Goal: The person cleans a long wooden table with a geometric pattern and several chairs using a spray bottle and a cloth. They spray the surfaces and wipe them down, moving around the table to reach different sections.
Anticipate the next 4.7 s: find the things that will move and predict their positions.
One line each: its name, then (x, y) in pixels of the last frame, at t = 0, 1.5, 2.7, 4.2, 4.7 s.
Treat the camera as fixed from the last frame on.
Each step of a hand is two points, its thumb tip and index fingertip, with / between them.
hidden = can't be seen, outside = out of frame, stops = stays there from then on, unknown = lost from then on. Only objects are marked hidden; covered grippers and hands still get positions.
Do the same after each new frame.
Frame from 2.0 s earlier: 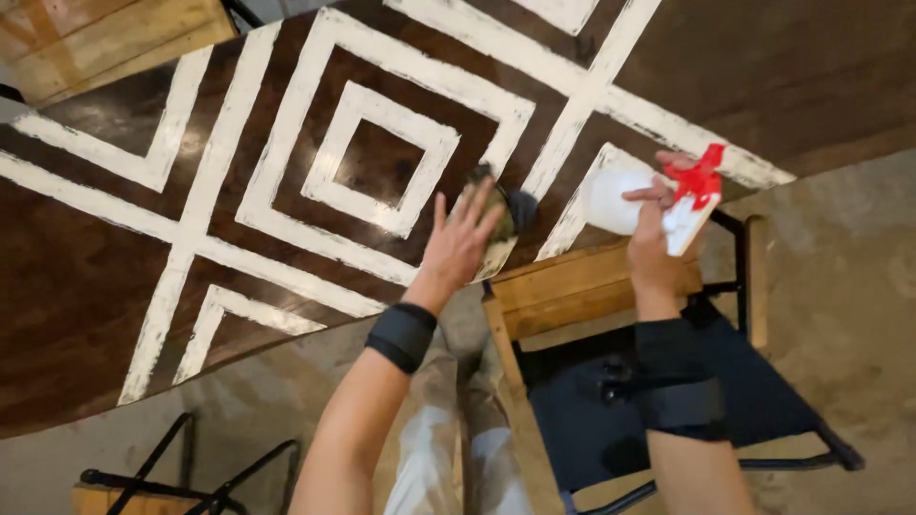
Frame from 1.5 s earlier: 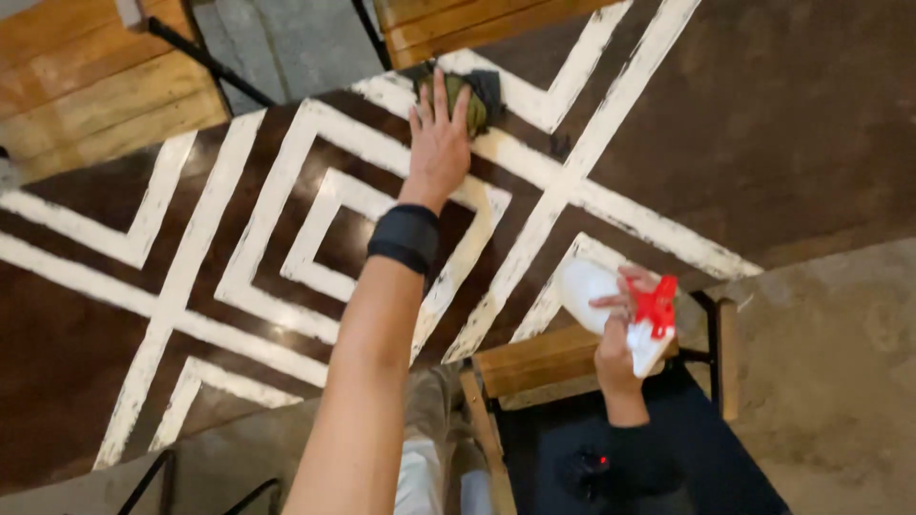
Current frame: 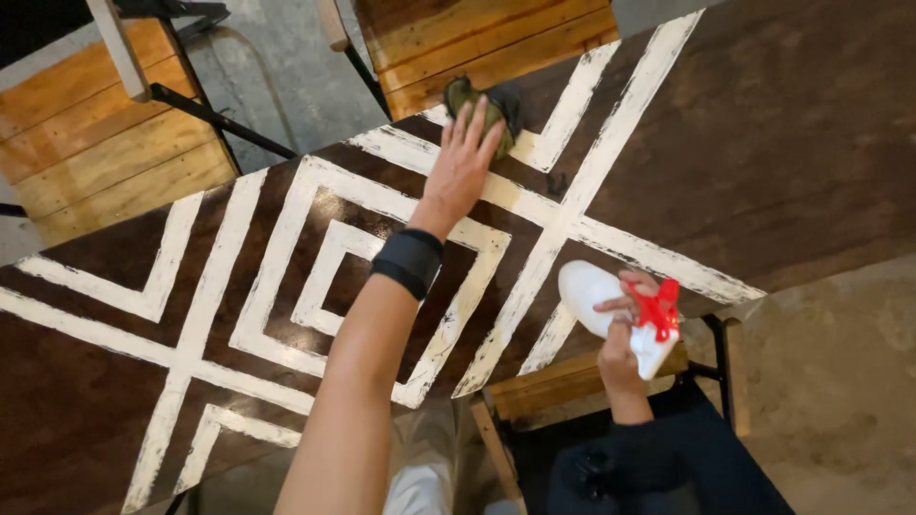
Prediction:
olive green cloth: (484, 114) (521, 100) (536, 304) (520, 291) (486, 287)
white spray bottle with red nozzle: (618, 309) (664, 233) (748, 365) (772, 271) (766, 261)
left hand: (476, 156)/(497, 117) (538, 129)/(533, 84) (543, 330)/(543, 298) (546, 295)/(517, 275) (527, 279)/(474, 269)
right hand: (620, 320)/(636, 285) (663, 233)/(670, 196) (739, 356)/(716, 339) (762, 263)/(761, 238) (766, 256)/(759, 229)

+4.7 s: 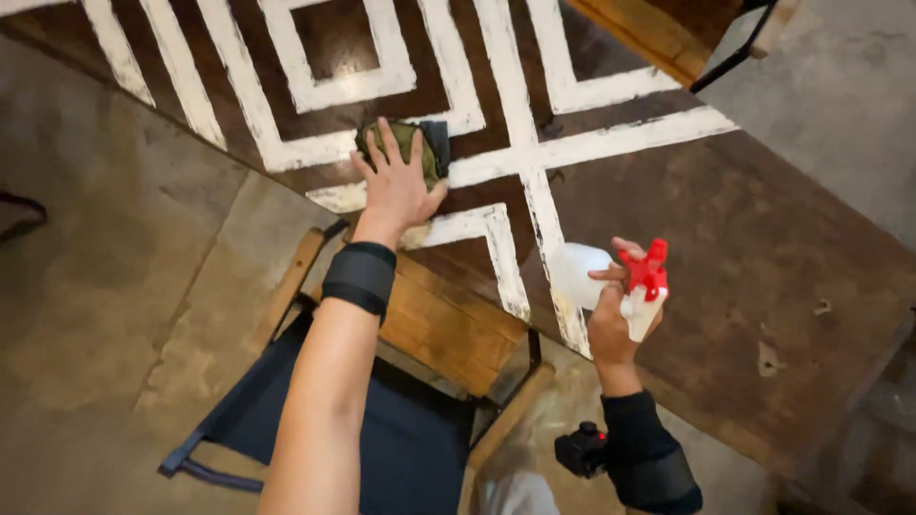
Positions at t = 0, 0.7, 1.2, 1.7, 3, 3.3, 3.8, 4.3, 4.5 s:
olive green cloth: (408, 147) (531, 159) (542, 87) (643, 138) (578, 281) (502, 267) (577, 212) (487, 240) (531, 276)
white spray bottle with red nozzle: (608, 283) (690, 232) (763, 187) (794, 190) (820, 273) (774, 318) (820, 304) (785, 309) (785, 311)
left hand: (442, 176)/(414, 126) (566, 198)/(547, 153) (575, 120)/(558, 73) (634, 173)/(659, 132) (587, 306)/(582, 271) (518, 293)/(507, 257) (591, 243)/(587, 207) (506, 270)/(492, 234) (553, 308)/(540, 274)
right hand: (611, 284)/(627, 250) (687, 234)/(695, 206) (759, 193)/(747, 167) (795, 189)/(794, 150) (805, 261)/(815, 234) (738, 335)/(718, 309) (822, 295)/(814, 266) (782, 296)/(777, 268) (796, 299)/(794, 269)

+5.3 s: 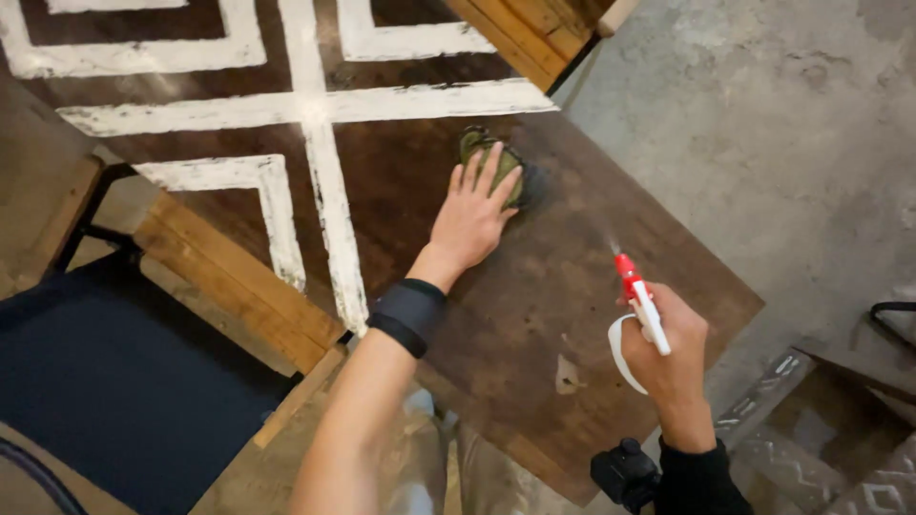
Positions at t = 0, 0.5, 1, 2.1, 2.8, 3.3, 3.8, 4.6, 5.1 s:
olive green cloth: (498, 169) (605, 205) (531, 94) (532, 265) (563, 238) (419, 287) (429, 312) (573, 353) (578, 250)
white spray bottle with red nozzle: (634, 322) (671, 316) (688, 327) (615, 416) (629, 410) (586, 450) (581, 421) (685, 378) (766, 339)
left hand: (514, 212)/(516, 168) (595, 238)/(617, 205) (542, 136)/(542, 90) (519, 301)/(540, 275) (554, 271)/(567, 247) (416, 323)/(422, 289) (420, 347)/(434, 317) (570, 386)/(584, 358) (592, 287)/(597, 249)
right hand: (640, 309)/(632, 288) (666, 319)/(675, 283) (689, 326)/(693, 291) (615, 405)/(618, 374) (635, 412)/(632, 374) (557, 445)/(539, 424) (578, 428)/(563, 399) (687, 382)/(668, 352) (775, 342)/(758, 320)

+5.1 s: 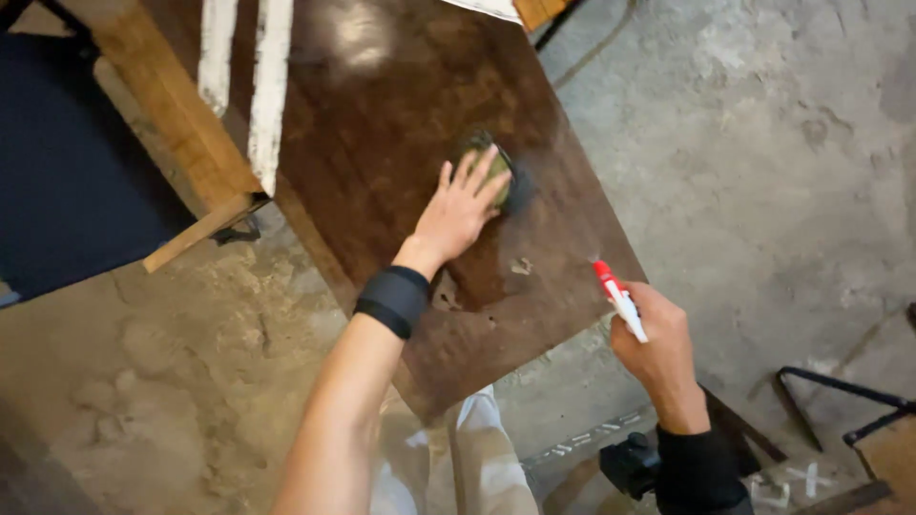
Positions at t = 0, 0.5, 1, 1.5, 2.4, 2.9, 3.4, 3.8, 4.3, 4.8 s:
olive green cloth: (494, 175) (594, 246) (616, 210) (605, 229) (410, 287) (470, 401) (402, 302) (373, 234) (522, 370) (629, 297)
white spray bottle with red nozzle: (621, 305) (665, 320) (660, 354) (626, 414) (469, 506) outside (491, 485) (492, 451) (563, 447) (660, 413)
left hand: (496, 217)/(511, 179) (571, 276)/(606, 257) (589, 246)/(622, 225) (589, 267)/(617, 240) (400, 323)/(420, 299) (451, 421)/(480, 409) (368, 309)/(390, 288) (349, 249)/(363, 213) (504, 386)/(529, 379) (619, 296)/(651, 271)
right hand: (628, 310)/(621, 285) (661, 327)/(667, 294) (658, 356)/(663, 321) (628, 411)/(641, 383) (461, 496)/(456, 474) outside/(507, 498) (489, 492)/(499, 464) (490, 456)/(498, 427) (563, 448)/(577, 416) (662, 410)/(669, 377)

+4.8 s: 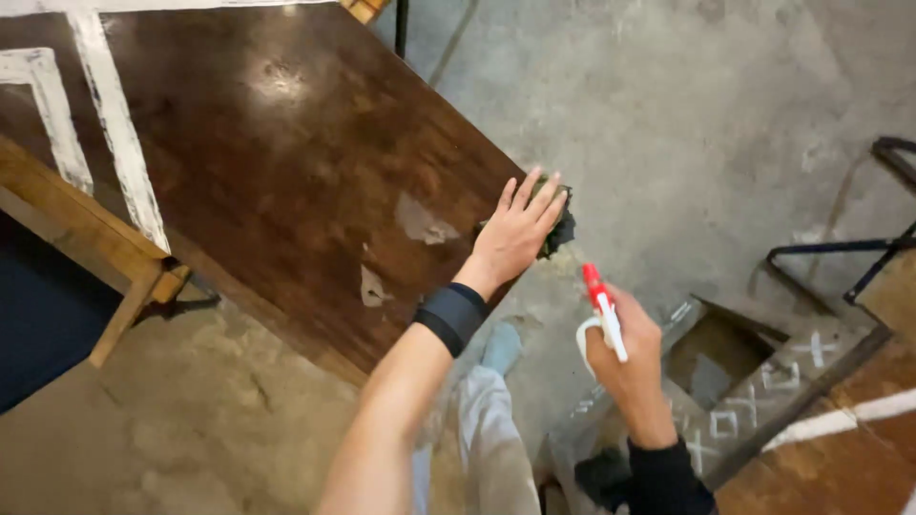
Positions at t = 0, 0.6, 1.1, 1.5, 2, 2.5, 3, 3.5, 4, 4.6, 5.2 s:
olive green cloth: (548, 217) (463, 188) (327, 259) (213, 291) (141, 309) (63, 401) (33, 473) outside outside outside outside
white spray bottle with red nozzle: (600, 320) (555, 286) (572, 318) (497, 349) (367, 463) (314, 484) outside outside outside outside outside
left hand: (539, 220)/(559, 185) (442, 223)/(447, 184) (279, 293)/(285, 266) (83, 410)/(40, 373) outside outside outside outside outside outside outside
right hand: (602, 317)/(597, 282) (547, 287)/(535, 253) (561, 343)/(553, 301) (423, 506)/(386, 449) outside outside outside outside outside outside outside

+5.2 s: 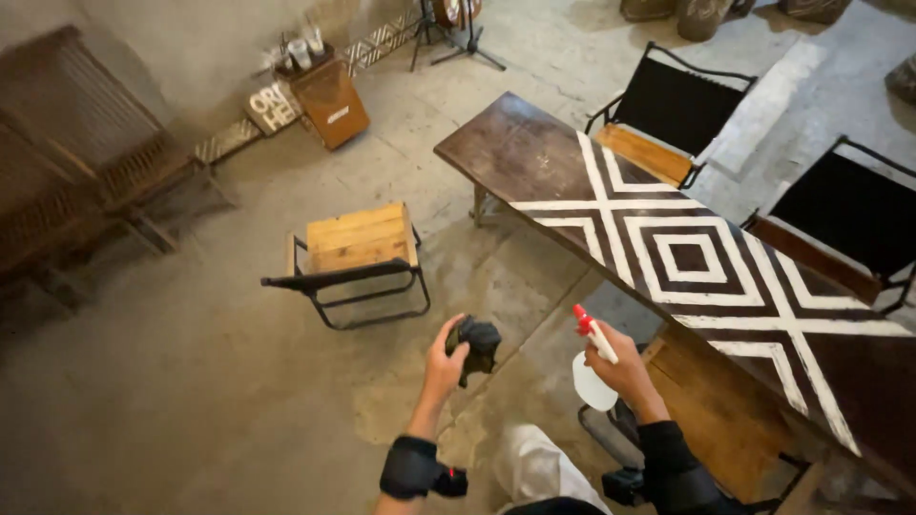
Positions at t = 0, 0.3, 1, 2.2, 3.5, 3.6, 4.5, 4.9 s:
olive green cloth: (474, 345) (419, 296) (330, 293) (481, 315) stops
white spray bottle with red nozzle: (594, 360) (538, 278) (408, 198) (496, 252) stops
folding chair with wooden seat and black back: (355, 260) (355, 260) (355, 260) (458, 276) (453, 274) (457, 271) (468, 260) (467, 244)
left hand: (464, 341)/(461, 313) (391, 278)/(386, 260) (297, 220)/(282, 218) (436, 223)/(432, 201) (414, 234)/(411, 221) (414, 234)/(409, 222) (439, 223)/(436, 212) (465, 208)/(476, 196)
right hand: (587, 344)/(579, 323) (518, 264)/(515, 249) (389, 180)/(389, 165) (486, 243)/(505, 235) (522, 296)/(542, 300) (526, 290)/(546, 294) (524, 302)/(540, 311) (520, 275)/(541, 256)

